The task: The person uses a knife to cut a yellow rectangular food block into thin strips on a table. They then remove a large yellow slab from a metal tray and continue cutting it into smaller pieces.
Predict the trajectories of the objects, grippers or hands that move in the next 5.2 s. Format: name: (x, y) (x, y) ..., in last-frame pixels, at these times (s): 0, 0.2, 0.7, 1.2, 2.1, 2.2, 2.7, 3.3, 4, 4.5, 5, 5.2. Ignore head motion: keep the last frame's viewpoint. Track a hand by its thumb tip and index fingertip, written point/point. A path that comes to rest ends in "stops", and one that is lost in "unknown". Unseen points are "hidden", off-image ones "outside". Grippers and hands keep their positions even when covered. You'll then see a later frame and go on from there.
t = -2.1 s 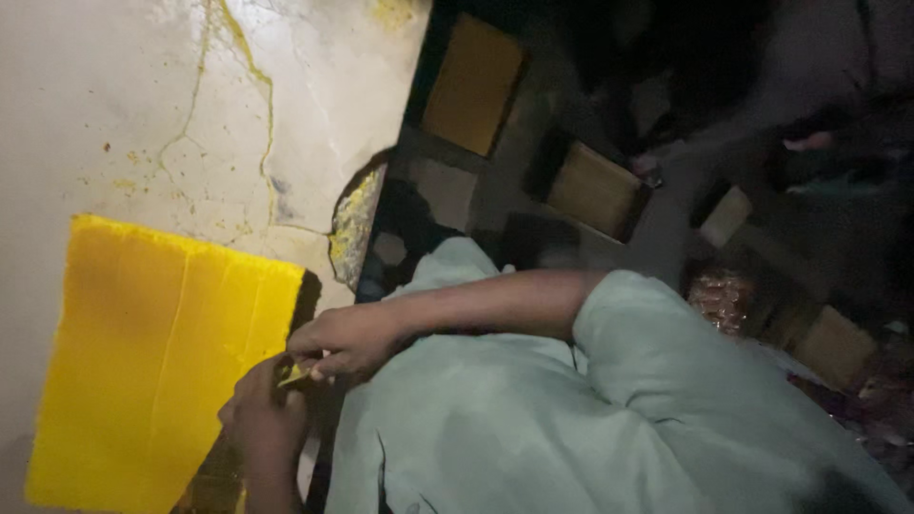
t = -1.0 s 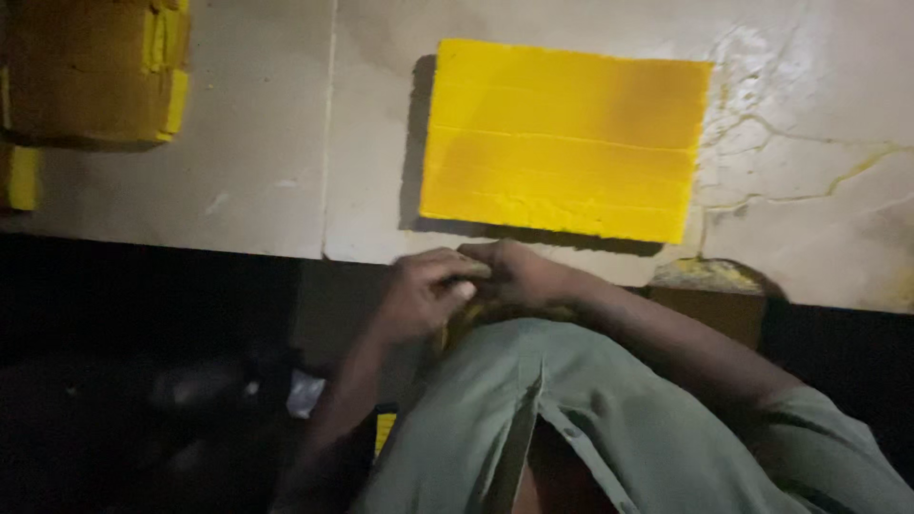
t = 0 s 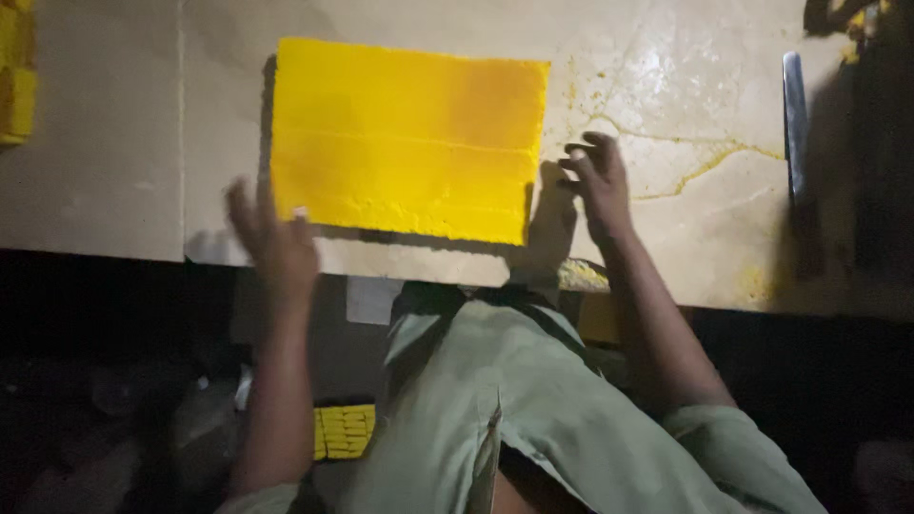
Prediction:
large yellow cake slab: (407, 141) (407, 141) (451, 147) outside outside outside (438, 7) (436, 158) (423, 145) stops
long knife: (795, 140) (795, 140) (795, 140) (795, 140) (795, 140) (795, 140) (795, 140) (795, 140) (764, 177) (544, 143) (431, 87) (432, 85)
left hand: (305, 217)/(271, 182) (208, 224)/(227, 206) (382, 202)/(413, 200) (275, 104)/(235, 76) (408, 241)/(398, 200) (354, 207)/(331, 168) outside (379, 106)/(359, 58) (338, 182)/(306, 147) (353, 190)/(332, 133) (343, 214)/(319, 148) (346, 210)/(321, 142)
right hand: (571, 165)/(574, 149) (556, 178)/(555, 177) (601, 154)/(575, 174) (538, 241)/(541, 236) (548, 248)/(541, 241) (562, 198)/(556, 191) outside (523, 120)/(545, 74) (749, 236)/(779, 207) (517, 216)/(540, 207) (428, 171)/(445, 152) (430, 168)/(446, 152)

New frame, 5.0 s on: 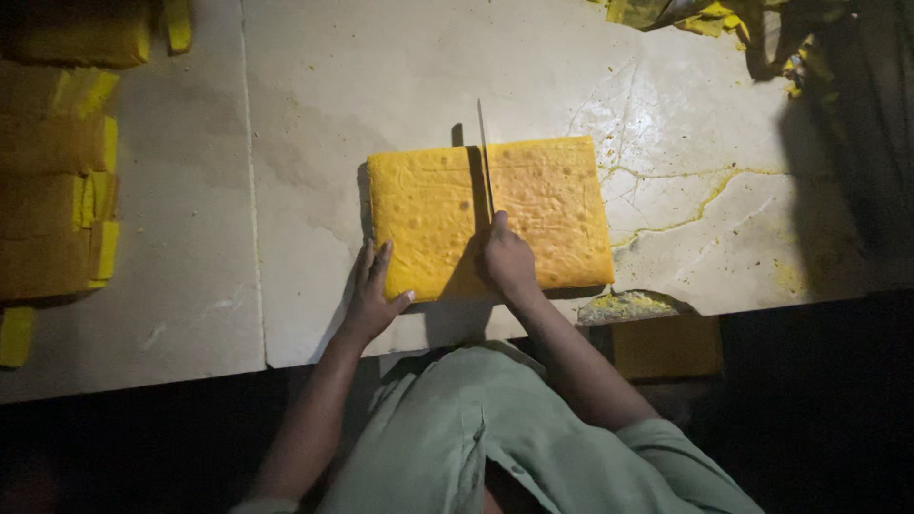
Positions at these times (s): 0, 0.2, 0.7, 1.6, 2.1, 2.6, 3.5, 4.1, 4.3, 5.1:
long knife: (487, 174) (487, 173) (491, 172) (493, 211) (510, 318) (436, 166) (429, 153) (455, 322) (452, 287) (544, 161)
left hand: (412, 297)/(386, 242) (418, 292)/(389, 236) (455, 300)/(468, 242) (455, 280)/(472, 233) (480, 298)/(476, 235) (403, 309)/(405, 256) (426, 309)/(407, 249) (427, 303)/(406, 241) (427, 306)/(404, 243) (498, 319)/(498, 254)
right hand: (485, 243)/(497, 225) (486, 241)/(498, 224) (483, 246)/(504, 224) (489, 256)/(504, 240) (519, 362)/(525, 345) (447, 248)/(457, 226) (431, 216)/(444, 194) (462, 369)/(474, 336) (470, 363)/(480, 331) (552, 229)/(556, 219)

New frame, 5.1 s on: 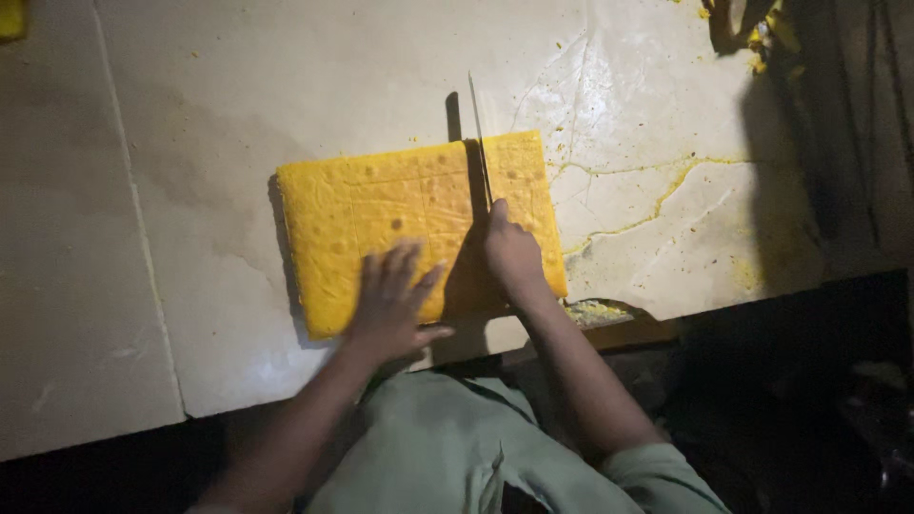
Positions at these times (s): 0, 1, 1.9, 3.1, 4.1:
large yellow cake slab: (421, 231) (421, 231) hidden (731, 172) (731, 172)
long knife: (481, 154) (510, 311) (553, 406) (402, 341) (680, 241)
left hand: (440, 335)/(436, 264) (486, 302)/(482, 239) unknown
right hand: (497, 228)/(501, 216) (518, 368)/(523, 341) (527, 451)/(538, 446) (488, 319)/(462, 304) (637, 313)/(662, 313)

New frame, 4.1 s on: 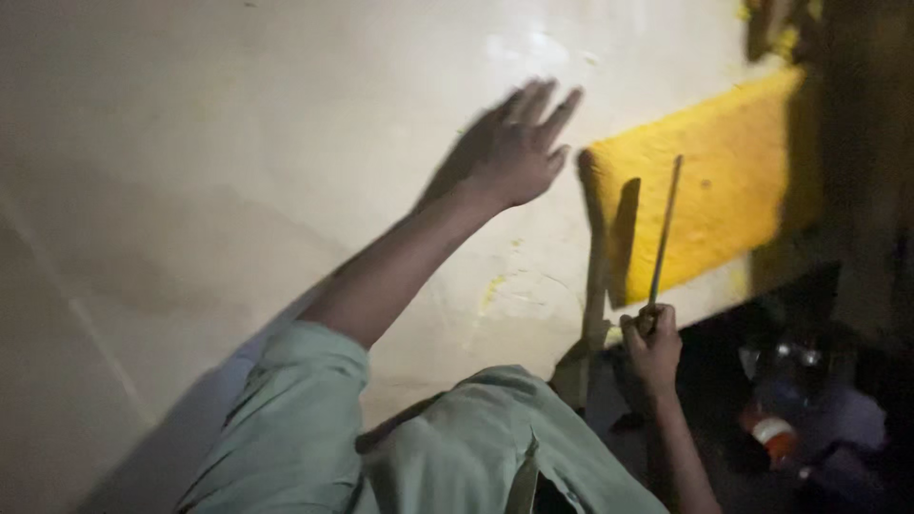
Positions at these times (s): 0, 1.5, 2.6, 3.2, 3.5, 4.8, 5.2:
long knife: (664, 243) (479, 281) (541, 319) (485, 303) (404, 237) (443, 344) (462, 314)
narrow yellow cake block: hidden (399, 371) (399, 371) (384, 298) (369, 313) (382, 309) (339, 265)
small yellow cake offcut: hidden (497, 342) (522, 254) (516, 147) stops
thin crumbly cake trimming: hidden hidden hidden hidden hidden (430, 302) (422, 280)
left hand: (564, 149)/(573, 82) (484, 341)/(475, 307) (492, 331)/(492, 289) (373, 243)/(334, 204) (395, 366)/(377, 331) (412, 356)/(390, 320) (379, 335)/(401, 314)
right hand: (623, 312)/(645, 312) (501, 355)/(509, 333) (540, 392)/(559, 373) (501, 382)/(513, 365) (440, 320)/(440, 287) (473, 405)/(472, 369) (495, 380)/(505, 365)

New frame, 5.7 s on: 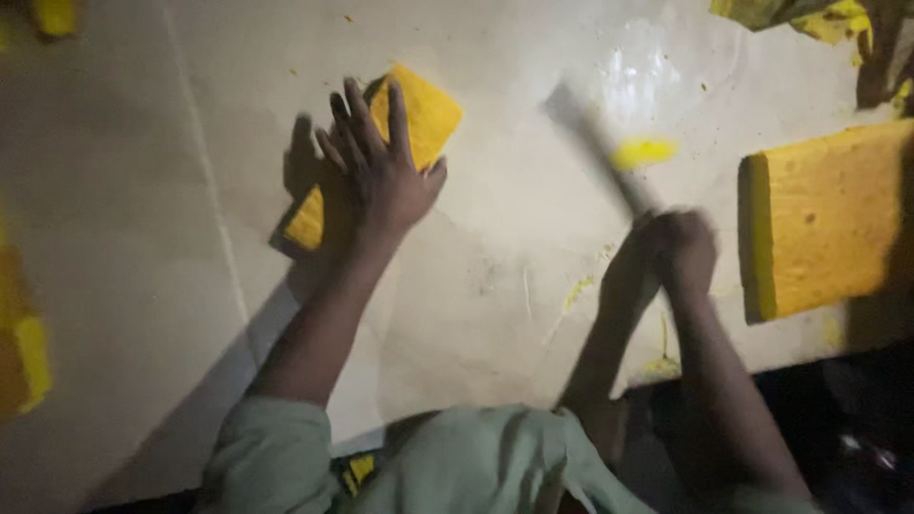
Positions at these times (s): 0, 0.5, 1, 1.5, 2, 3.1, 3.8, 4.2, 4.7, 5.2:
long knife: (603, 157) (670, 239) (582, 333) (576, 301) (586, 384) (560, 276) (557, 282) (555, 336) (577, 389) (549, 307)
narrow yellow cake block: (374, 157) (445, 274) (519, 386) stops
left hand: (436, 168)/(387, 92) (499, 274)/(478, 199) (551, 387)/(561, 322) (573, 351)/(560, 314) (579, 354)/(569, 311) (559, 342)/(553, 307) (561, 343)/(554, 304) (558, 349)/(548, 309) (552, 347)/(543, 306) (545, 342)/(536, 304)
right hand: (649, 233)/(656, 239) (640, 317)/(655, 303) (600, 418)/(607, 394) (574, 386)/(589, 370) (594, 462)/(605, 422) (569, 369)/(580, 339) (569, 371)/(575, 357) (569, 416)/(579, 383) (576, 472)/(590, 424) (554, 409)/(574, 368)

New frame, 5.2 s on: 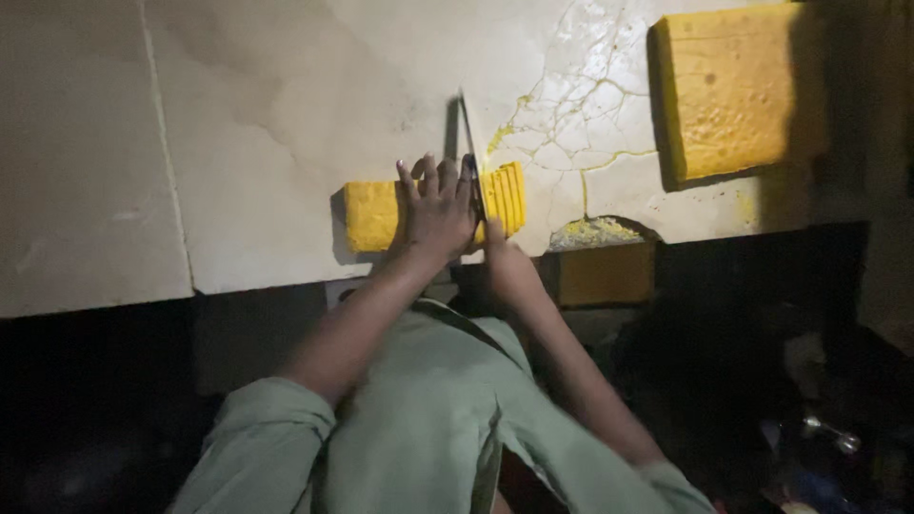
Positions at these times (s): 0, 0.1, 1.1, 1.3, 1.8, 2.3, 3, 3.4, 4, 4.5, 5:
long knife: (476, 166) (490, 231) (469, 177) (461, 151) (462, 165) (467, 229) (461, 216) (466, 234) (441, 193) (432, 155) (438, 205)
left hand: (472, 204)/(462, 160) (473, 207)/(463, 161) (465, 206)/(452, 161) (460, 202)/(449, 157) (457, 201)/(445, 158) (457, 206)/(443, 160) (448, 205)/(435, 158) (445, 205)/(433, 162) (435, 205)/(426, 160) (433, 202)/(421, 153) (430, 203)/(416, 156)
right hand: (481, 272)/(502, 235) (502, 312)/(511, 277) (474, 271)/(489, 234) (469, 259)/(485, 216) (466, 262)/(482, 232) (477, 308)/(488, 267) (469, 301)/(486, 258) (475, 315)/(487, 280) (466, 251)/(453, 274) (445, 224)/(445, 226) (452, 298)/(462, 260)

